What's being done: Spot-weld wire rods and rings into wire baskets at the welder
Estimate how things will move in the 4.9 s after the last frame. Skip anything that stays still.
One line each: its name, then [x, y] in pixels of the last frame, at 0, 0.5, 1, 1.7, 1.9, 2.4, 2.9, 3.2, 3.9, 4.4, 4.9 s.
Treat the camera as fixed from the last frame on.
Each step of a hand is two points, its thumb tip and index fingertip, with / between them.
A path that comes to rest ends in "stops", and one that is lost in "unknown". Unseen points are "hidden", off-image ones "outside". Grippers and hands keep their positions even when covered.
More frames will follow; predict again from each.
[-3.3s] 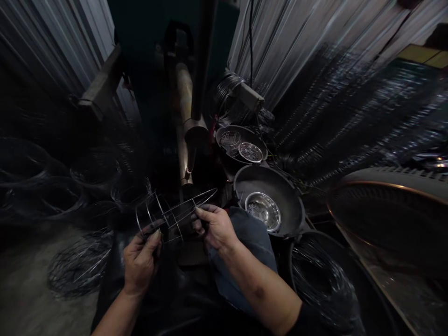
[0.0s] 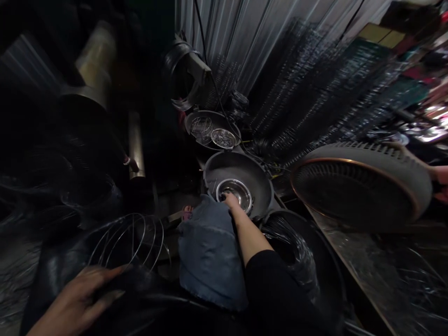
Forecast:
wire ring basket with pointed loop: [130, 245] [126, 237] [88, 239] [88, 236] [100, 241] [112, 244] [109, 220] [105, 212] [91, 194] [90, 187] [91, 196]
short wire rod: hidden hidden hidden [139, 201] [134, 207] [130, 226] [141, 208] [134, 202] [121, 182] [121, 172] [121, 173]
left hand: [118, 292]/[127, 268] [125, 262]/[127, 243] [68, 254]/[67, 247] [75, 249]/[75, 241] [84, 256]/[87, 246] [122, 247]/[124, 226] [126, 223]/[125, 206] [122, 216]/[123, 198] [113, 195]/[118, 181] [111, 183]/[116, 177] [114, 180]/[116, 178]

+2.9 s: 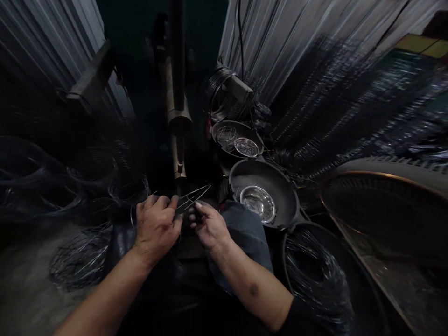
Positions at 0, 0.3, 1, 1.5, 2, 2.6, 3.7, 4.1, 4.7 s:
wire ring basket with pointed loop: [168, 207] [166, 200] [158, 185] [157, 180] [157, 187] [154, 189] hidden hidden hidden
short wire rod: [191, 201] [187, 194] [180, 177] [179, 169] [179, 171] hidden hidden hidden hidden
left hand: [179, 212]/[178, 198] [177, 205]/[176, 191] [172, 188]/[174, 176] [171, 178]/[172, 173] [172, 176]/[171, 174] [172, 170]/[170, 166] unknown
right hand: [195, 203]/[197, 205] [191, 202]/[192, 203] [180, 182]/[184, 185] [179, 173]/[183, 174] [179, 178]/[183, 177] [166, 208]/[168, 204] unknown

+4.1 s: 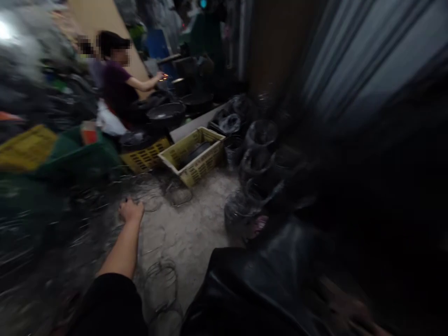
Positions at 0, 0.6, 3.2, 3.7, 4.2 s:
left hand: [143, 198]/[133, 196] [263, 214]/[260, 205] unknown
right hand: [335, 305]/[331, 297] [351, 323]/[338, 311] unknown

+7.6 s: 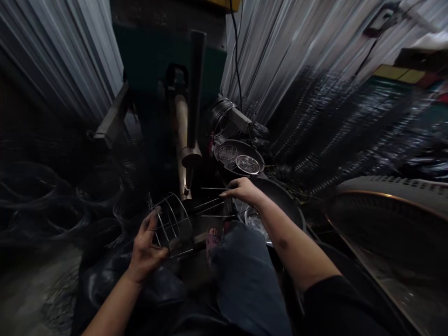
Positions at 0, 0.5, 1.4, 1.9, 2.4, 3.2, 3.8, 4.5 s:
cylindrical wire ring basket: [171, 226] [176, 213] [177, 208] [179, 203] [179, 203] [178, 203] [176, 201] [178, 198]
bent U-shaped wire rod: [216, 194] [206, 187] [206, 180] [206, 179] [205, 178] [205, 184] [201, 182] [203, 178]
left hand: [175, 236]/[159, 207] [175, 223]/[164, 196] [180, 215]/[166, 188] [181, 214]/[166, 186] [181, 213]/[168, 188] [180, 214]/[163, 187] [178, 211]/[161, 185] [181, 205]/[164, 182]
right hand: [221, 194]/[227, 194] [212, 188]/[218, 186] [212, 181]/[219, 179] [212, 179]/[219, 178] [211, 179]/[217, 178] [210, 188]/[215, 189] [206, 186]/[211, 187] [206, 181]/[212, 182]

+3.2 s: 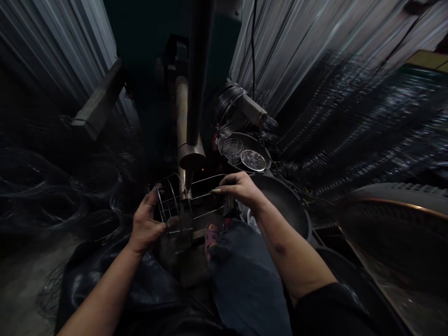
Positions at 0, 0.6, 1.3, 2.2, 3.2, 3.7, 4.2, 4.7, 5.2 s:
cylindrical wire ring basket: [175, 205] [172, 203] [175, 198] [177, 202] [179, 272] [171, 248] [177, 235] [176, 220] [174, 208]
bent U-shaped wire rod: [206, 185] [203, 182] [204, 177] [206, 176] [211, 262] [211, 215] [216, 207] [213, 194] [211, 182]
left hand: [178, 216]/[159, 185] [175, 212]/[156, 182] [179, 206]/[160, 179] [181, 208]/[164, 181] [164, 291]/[171, 260] unknown
right hand: [213, 190]/[218, 191] [208, 188]/[214, 188] [209, 181]/[215, 182] [214, 178]/[218, 177] [173, 235]/[180, 240] [195, 235]/[195, 233] [201, 204]/[203, 208] [203, 192]/[208, 197] [200, 178]/[204, 186]

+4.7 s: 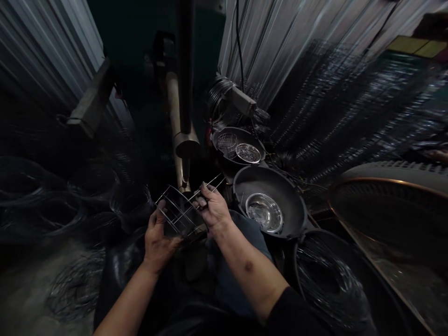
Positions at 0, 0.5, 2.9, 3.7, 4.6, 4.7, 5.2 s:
cylindrical wire ring basket: [176, 211] [174, 200] [173, 195] [173, 194] [181, 290] [181, 287] [198, 293]
bent U-shaped wire rod: [210, 184] [207, 173] [203, 165] [202, 164] [197, 236] [195, 238] [185, 196]
left hand: [186, 228]/[166, 202] [182, 216]/[162, 190] [185, 208]/[157, 184] [184, 209]/[161, 187] [188, 255]/[187, 232] [189, 259]/[188, 234] [173, 205]/[178, 198]
right hand: [200, 182]/[205, 187] [196, 170]/[201, 178] [193, 165]/[198, 170] [192, 166]/[198, 172] [207, 251]/[200, 235] [210, 240]/[202, 231] [201, 196]/[195, 196]

